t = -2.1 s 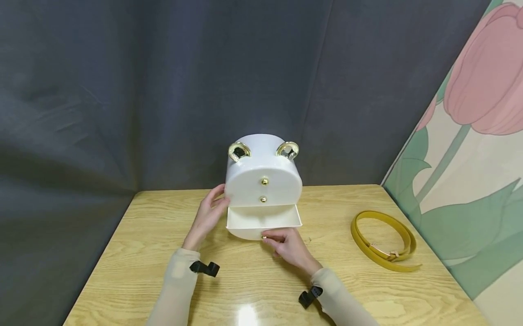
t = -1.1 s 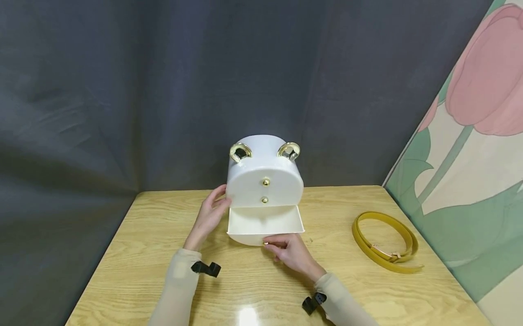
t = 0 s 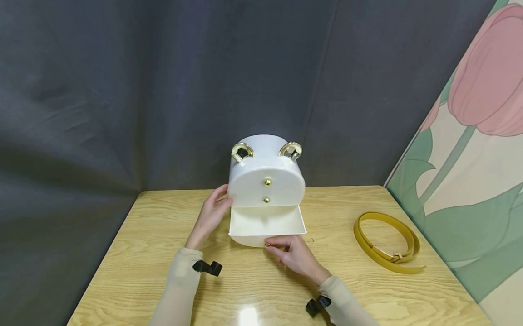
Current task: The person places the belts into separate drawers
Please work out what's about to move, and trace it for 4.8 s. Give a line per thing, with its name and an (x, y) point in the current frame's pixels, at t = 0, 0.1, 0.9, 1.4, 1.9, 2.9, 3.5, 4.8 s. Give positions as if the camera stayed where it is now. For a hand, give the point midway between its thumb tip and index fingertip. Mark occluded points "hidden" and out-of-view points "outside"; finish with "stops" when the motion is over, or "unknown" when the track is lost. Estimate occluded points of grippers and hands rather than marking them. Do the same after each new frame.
right hand: (271, 247) (272, 246) (290, 228) (308, 226) (328, 233) (379, 242) (397, 257) (392, 263)

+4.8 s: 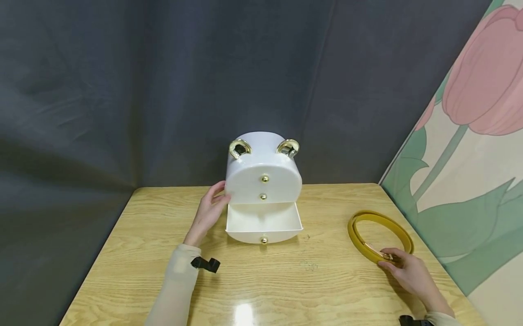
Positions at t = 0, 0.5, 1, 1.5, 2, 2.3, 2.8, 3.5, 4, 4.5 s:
coiled yellow belt: (381, 239) (381, 239) (374, 234) (368, 230) (354, 225) (344, 223) (326, 225) (298, 227) (280, 229) (270, 227)
right hand: (386, 259) (384, 254) (381, 250) (376, 246) (364, 243) (354, 243) (339, 244) (312, 247) (296, 245) (285, 240)

